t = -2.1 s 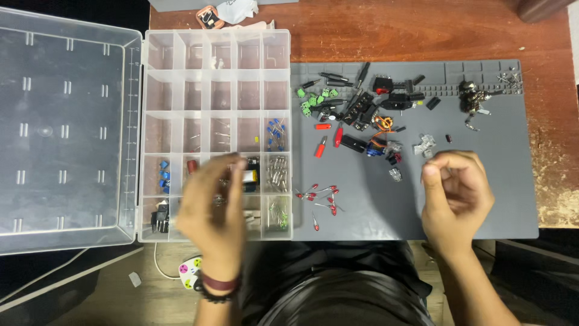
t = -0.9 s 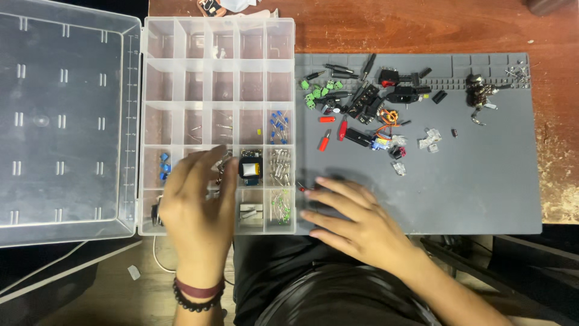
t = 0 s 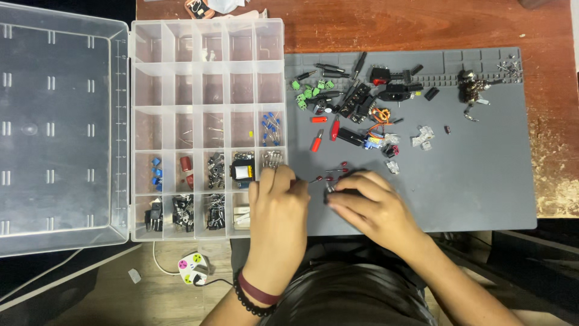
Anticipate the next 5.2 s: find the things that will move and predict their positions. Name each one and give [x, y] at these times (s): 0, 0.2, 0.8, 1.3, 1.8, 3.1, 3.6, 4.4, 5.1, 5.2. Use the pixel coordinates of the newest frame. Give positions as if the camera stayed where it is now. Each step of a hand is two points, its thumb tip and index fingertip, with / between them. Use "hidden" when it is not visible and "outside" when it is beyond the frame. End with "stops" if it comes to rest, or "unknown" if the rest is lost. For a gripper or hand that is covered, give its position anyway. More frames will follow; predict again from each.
red LED: [318, 178] [318, 178] [334, 195] [351, 213] [343, 198] [349, 206] [354, 204] [351, 193] [355, 189] [359, 191]
left hand: [302, 198]/[300, 199] [294, 202]/[298, 202] [315, 199]/[323, 187] [344, 210]/[349, 208] [333, 204]/[339, 193] [342, 204]/[349, 206] [359, 208]/[356, 205] [351, 196]/[352, 193] [357, 193]/[360, 193] [360, 196]/[364, 194]
right hand: [331, 206]/[330, 198] [339, 188]/[339, 181] [335, 197]/[337, 189] [354, 211]/[354, 216] [342, 218]/[346, 202] [355, 210]/[354, 204] [363, 204]/[362, 207] [353, 200]/[356, 211] [361, 199]/[360, 215] [364, 209]/[359, 212]

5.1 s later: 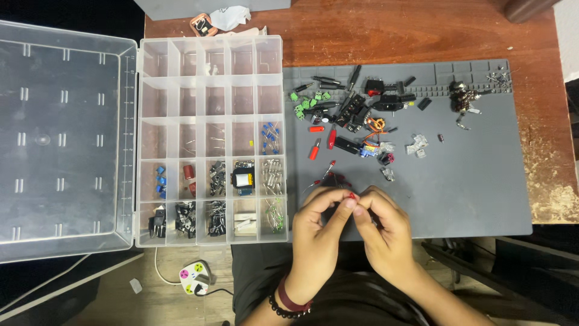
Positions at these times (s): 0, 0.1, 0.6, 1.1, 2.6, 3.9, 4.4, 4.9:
red LED: [351, 196] [355, 197] [364, 205] [364, 206] [347, 207] [334, 204] [184, 143] [192, 145]
left hand: [352, 200]/[355, 199] [355, 202]/[360, 200] [361, 210]/[368, 206] [360, 214]/[365, 208] [337, 211]/[344, 209] [323, 208]/[329, 205] [173, 143]/[167, 137] [191, 156]/[187, 149]
right hand: [356, 205]/[356, 221] [360, 214]/[356, 218] [370, 204]/[370, 188] [367, 206]/[364, 206] [354, 208]/[351, 209] [344, 211]/[341, 195] [364, 204]/[360, 202] [351, 220]/[354, 210]

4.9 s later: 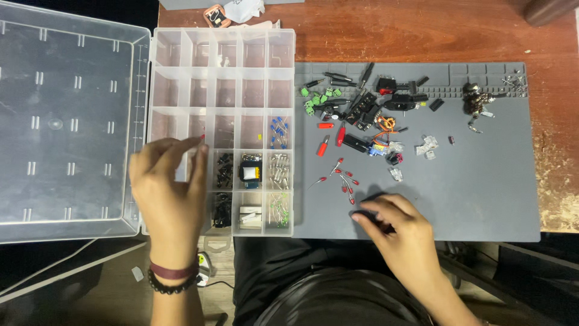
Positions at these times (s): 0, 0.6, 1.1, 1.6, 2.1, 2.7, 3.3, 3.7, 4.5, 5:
red LED: [374, 216] [373, 209] [360, 207] [357, 211] [372, 216] [372, 220] [383, 204] [375, 204] [376, 205] [362, 198]
left hand: [201, 148]/[198, 140] [332, 195]/[333, 179] [354, 210]/[357, 204] [355, 212]/[352, 217] [368, 215]/[373, 209] [368, 217]/[371, 208] [377, 215]/[379, 202] [366, 208]/[371, 204] [359, 204]/[361, 206] [356, 199]/[356, 199]
right hand: [357, 219]/[361, 209] [373, 217]/[379, 214] [364, 212]/[377, 218] [363, 213]/[372, 216] [374, 220]/[361, 215] [369, 217]/[364, 215] [388, 205]/[386, 207] [377, 213]/[376, 205] [369, 220]/[378, 200] [368, 201]/[370, 194]

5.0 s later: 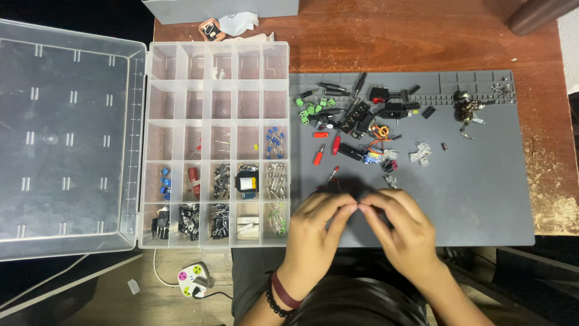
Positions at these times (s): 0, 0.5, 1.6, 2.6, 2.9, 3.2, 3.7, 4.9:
red LED: [358, 206] [365, 203] [361, 212] [339, 199] [198, 142] hidden hidden [194, 144]
left hand: [352, 207]/[352, 206] [347, 205]/[350, 203] [351, 213]/[357, 216] [329, 206]/[330, 203] [189, 154]/[191, 146] [173, 140]/[182, 126] [192, 159]/[193, 148] [337, 198]/[340, 181]
right hand: [364, 208]/[366, 201] [359, 209]/[360, 203] [362, 216]/[366, 220] [360, 222]/[356, 208] [366, 215]/[366, 217] [363, 215]/[364, 219] [352, 213]/[360, 206] [365, 199]/[365, 200]

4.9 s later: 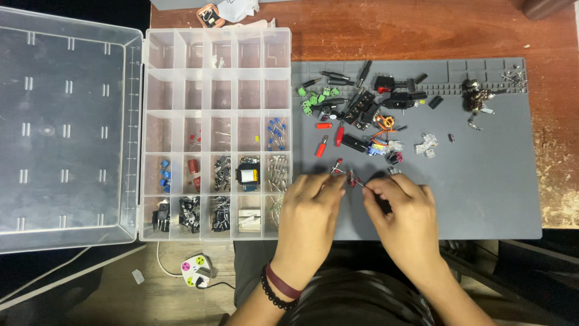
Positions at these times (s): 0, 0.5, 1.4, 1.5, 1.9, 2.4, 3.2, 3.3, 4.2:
red LED: [364, 186] [367, 190] [371, 200] [358, 197] [370, 192] [375, 198] stops
left hand: [340, 191]/[343, 174] [358, 198]/[362, 194] [353, 196]/[357, 201] [348, 197]/[350, 204] [358, 200]/[364, 194] [359, 198]/[367, 190] [374, 202]/[373, 196] [373, 200]/[372, 196] [369, 192]/[373, 195]
right hand: [368, 192]/[367, 193] [369, 197]/[370, 193] [371, 210]/[366, 197] [363, 212]/[361, 200] [376, 193]/[373, 190] [380, 195]/[376, 194] [383, 198]/[383, 194] [384, 198]/[382, 195] [378, 195]/[382, 196]

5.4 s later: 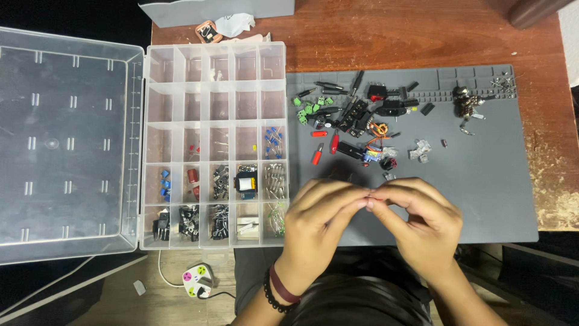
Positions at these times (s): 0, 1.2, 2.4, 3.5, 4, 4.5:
red LED: [369, 197] [322, 218] hidden hidden hidden hidden
red LED: hidden hidden hidden [358, 197] [356, 203] [360, 215]
left hand: [359, 201]/[367, 194] [311, 214]/[312, 220] [229, 175]/[224, 162] [351, 201]/[351, 197] [343, 203]/[353, 201] [354, 226]/[355, 214]
right hand: [369, 199]/[373, 196] [339, 226]/[337, 221] [327, 201]/[324, 193] [366, 196]/[369, 196] [364, 204]/[360, 204] [363, 213]/[362, 217]

